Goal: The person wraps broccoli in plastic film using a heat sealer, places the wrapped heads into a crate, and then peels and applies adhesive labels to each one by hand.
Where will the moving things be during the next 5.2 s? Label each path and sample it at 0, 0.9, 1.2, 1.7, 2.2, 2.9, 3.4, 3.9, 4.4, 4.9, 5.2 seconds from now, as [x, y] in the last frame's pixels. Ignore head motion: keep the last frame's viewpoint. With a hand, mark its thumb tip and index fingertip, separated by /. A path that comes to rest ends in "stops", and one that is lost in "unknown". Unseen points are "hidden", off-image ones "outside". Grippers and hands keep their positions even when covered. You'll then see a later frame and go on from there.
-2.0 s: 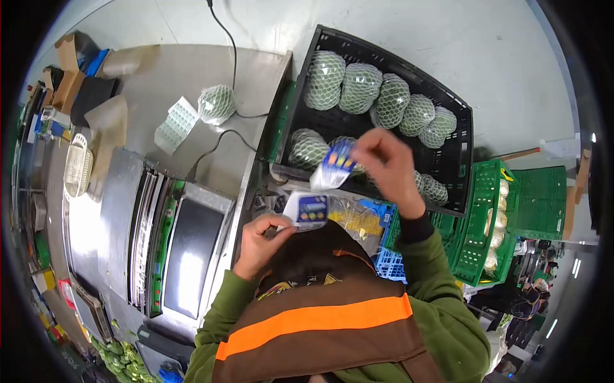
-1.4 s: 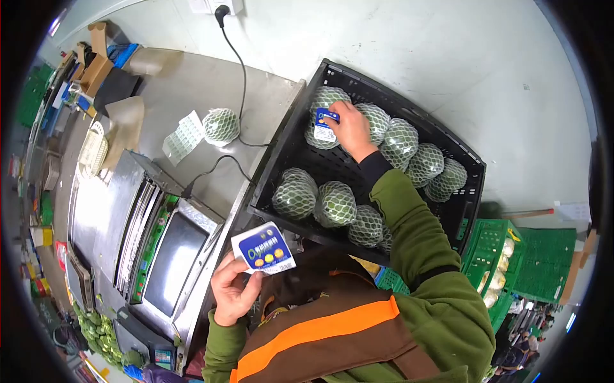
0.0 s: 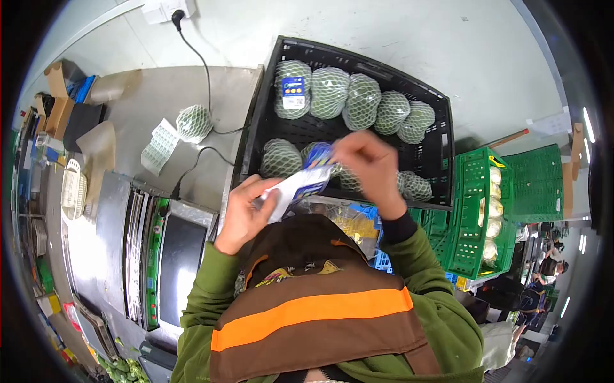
strip of label backing paper: [293, 191] [294, 190] [312, 191] [342, 185] [361, 205] [360, 185] [380, 194] [368, 181] [382, 185] [358, 188] [329, 195]
blue and white label: [319, 163] [330, 100] stops
blue and white label: hidden hidden [314, 194] [355, 160] [367, 110] stops
blue and white label: hidden hidden hidden hidden hidden [373, 177] [391, 122] stops
blue and white label: hidden hidden hidden hidden hidden hidden hidden [365, 184] [426, 132] [417, 126] [417, 126]
blue and white label: hidden hidden hidden hidden hidden hidden hidden hidden hidden [374, 187] [349, 191]
left hand: [274, 194]/[279, 184] [280, 184]/[286, 168] [301, 176]/[303, 167] [329, 179]/[325, 172] [363, 192]/[358, 181] [358, 176]/[355, 173] [366, 195]/[377, 184] [361, 170]/[361, 168] [350, 180]/[358, 169] [345, 187]/[350, 175] [309, 212]/[317, 186]
right hand: [337, 156]/[338, 150] [319, 150]/[302, 129] [323, 180]/[316, 168] [379, 152]/[377, 149] [369, 108]/[379, 94] [396, 170]/[397, 161] [396, 121]/[401, 112] [384, 183]/[380, 162] [435, 124]/[435, 122] [399, 123]/[402, 111] [347, 199]/[345, 195]

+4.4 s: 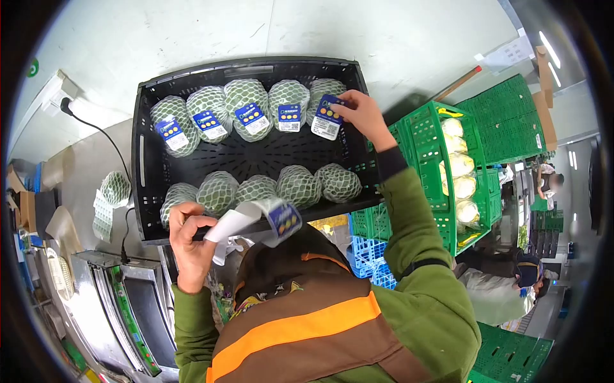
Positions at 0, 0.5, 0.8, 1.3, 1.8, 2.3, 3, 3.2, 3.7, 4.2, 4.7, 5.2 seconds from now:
strip of label backing paper: [254, 220] [207, 245] [192, 253] [185, 262] [182, 238] [171, 265] [143, 240] [155, 239] [172, 251] [179, 238] [213, 218] [203, 242]
blue and white label: hidden [232, 234] [216, 240] [200, 256] [183, 170] [181, 188] [177, 192] stops
blue and white label: hidden hidden hidden hidden hidden hidden [148, 242] [160, 238] [219, 172] [218, 181] stops
blue and white label: hidden hidden hidden hidden hidden hidden hidden hidden hidden hidden [212, 178] [255, 179]
left hand: [216, 227]/[212, 217] [196, 246]/[190, 237] [184, 272]/[172, 252] [188, 269]/[185, 254] [179, 262]/[173, 251] [178, 263]/[172, 253] [143, 237]/[145, 234] [157, 238]/[159, 247] [172, 252]/[165, 240] [172, 238]/[167, 227] [198, 232]/[192, 227] [203, 247]/[193, 235]
right hand: [334, 104]/[337, 100] [265, 131]/[270, 112] [209, 254]/[213, 245] [198, 267]/[191, 252] [184, 143]/[184, 140] [174, 182]/[179, 177] [153, 239]/[139, 222] [170, 228]/[162, 218] [214, 166]/[222, 165] [205, 187]/[207, 163] [237, 172]/[236, 159] [254, 183]/[262, 170]

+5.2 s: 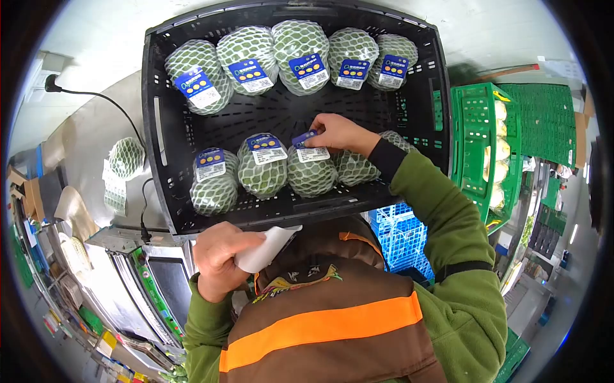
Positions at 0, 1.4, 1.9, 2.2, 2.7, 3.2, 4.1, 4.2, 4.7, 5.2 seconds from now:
strip of label backing paper: [266, 248] [290, 255] [287, 218] [302, 229] [299, 231] [294, 234] [293, 232] [296, 231] [271, 267] [217, 279]
blue and white label: hidden hidden [301, 222] [315, 232] [411, 125] [404, 137] hidden hidden hidden hidden
left hand: [264, 251]/[255, 243] [298, 249]/[285, 244] [249, 222]/[254, 211] [286, 219]/[279, 215] [289, 227]/[283, 223] [289, 229]/[285, 228] [277, 237]/[279, 219] [283, 237]/[284, 220] [252, 270]/[259, 262] [206, 282]/[204, 275]
right hand: [307, 150]/[313, 132] [360, 131]/[375, 110] [329, 242]/[322, 220] [333, 239]/[336, 222] [406, 117]/[406, 112] [400, 131]/[405, 126] [383, 173]/[390, 148] [363, 232]/[361, 195] [284, 299]/[284, 273] [212, 285]/[202, 279]

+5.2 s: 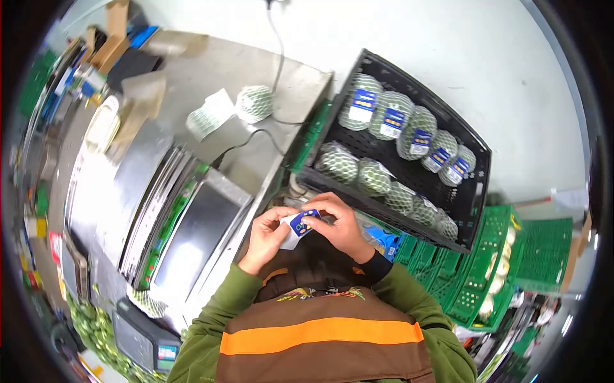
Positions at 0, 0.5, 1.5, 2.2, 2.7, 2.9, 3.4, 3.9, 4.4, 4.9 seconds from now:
strip of label backing paper: [298, 227] [274, 214] [271, 208] [266, 227] [275, 206] [275, 206] [275, 206] hidden hidden hidden
sheet of small green stickers: [210, 114] [210, 114] [210, 114] [210, 114] [210, 114] [210, 116] [192, 94] [212, 170] [292, 192] [335, 175]
left hand: [292, 220]/[297, 213] [267, 209]/[273, 212] [255, 206]/[262, 207] [249, 245]/[251, 244] [186, 223]/[190, 219] [149, 221]/[149, 219] [127, 196]/[126, 193] [154, 152]/[143, 139] [250, 163]/[253, 157] [354, 144]/[353, 142]
right hand: [308, 221]/[305, 209] [267, 202]/[265, 197] [279, 229]/[277, 214] [282, 245]/[279, 239] [219, 120]/[223, 121] [209, 112]/[216, 93] [186, 87]/[188, 72] [195, 132]/[195, 123] [315, 161]/[316, 165] [403, 179]/[408, 152]

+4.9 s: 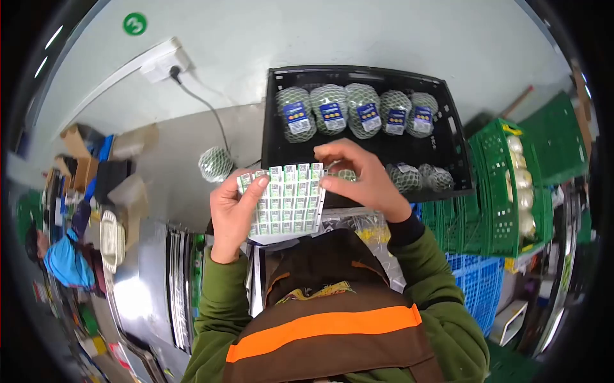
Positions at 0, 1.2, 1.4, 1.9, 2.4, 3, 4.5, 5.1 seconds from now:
sheet of small green stickers: [282, 202] [343, 165] [339, 163] [338, 163] [340, 159] [340, 161] [321, 175] [312, 168]
small green sticker: hidden [426, 113] [420, 112] [407, 112] [395, 112] stops
small green sticker: hidden [426, 122] hidden hidden hidden hidden [365, 107] [362, 109]
left hand: [263, 180]/[266, 177] [343, 125]/[343, 129] [337, 125]/[338, 127] [337, 125]/[337, 127] [334, 121]/[335, 122] [335, 122]/[336, 124] [308, 135]/[311, 138] [300, 131]/[306, 131]
right hand: [323, 182]/[320, 154] [429, 106]/[427, 108] [423, 110]/[424, 113] [420, 113]/[435, 124] [394, 113]/[404, 114] [393, 112]/[404, 112] [359, 110]/[370, 102] [318, 116]/[320, 107]

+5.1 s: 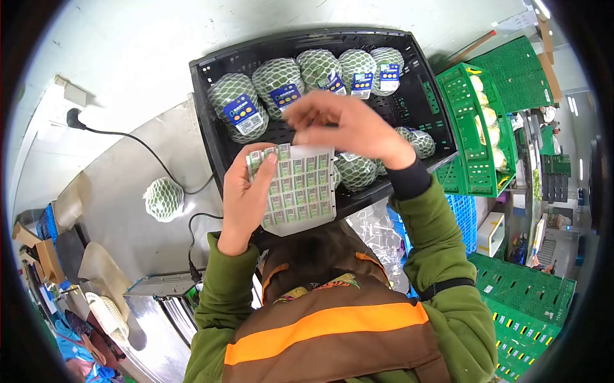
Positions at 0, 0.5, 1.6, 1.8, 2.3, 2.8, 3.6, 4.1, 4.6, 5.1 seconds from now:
sheet of small green stickers: [294, 189] [288, 205] [223, 223] [225, 225] [225, 225] [235, 228] [282, 204] [307, 181] [318, 165] [320, 160]
small green sticker: hidden hidden [248, 103] [229, 111] [229, 109] [230, 108] [230, 108] hidden hidden hidden
small green sticker: hidden hidden hidden hidden hidden hidden [353, 101] [408, 122] [406, 124] [402, 120]
left hand: [272, 157]/[276, 151] [247, 158]/[270, 160] [174, 197]/[199, 194] [176, 198]/[202, 196] [179, 197]/[201, 195] [195, 192]/[219, 194] [240, 164]/[256, 179] [281, 163]/[290, 173] [282, 146]/[290, 168] [285, 143]/[292, 165]
right hand: [299, 136]/[293, 115] [278, 171]/[273, 165] [249, 103]/[264, 84] [231, 111]/[240, 92] [233, 105]/[240, 82] [222, 198]/[212, 176] [360, 103]/[361, 103] [406, 118]/[414, 125] [404, 120]/[411, 129] [401, 120]/[409, 125]

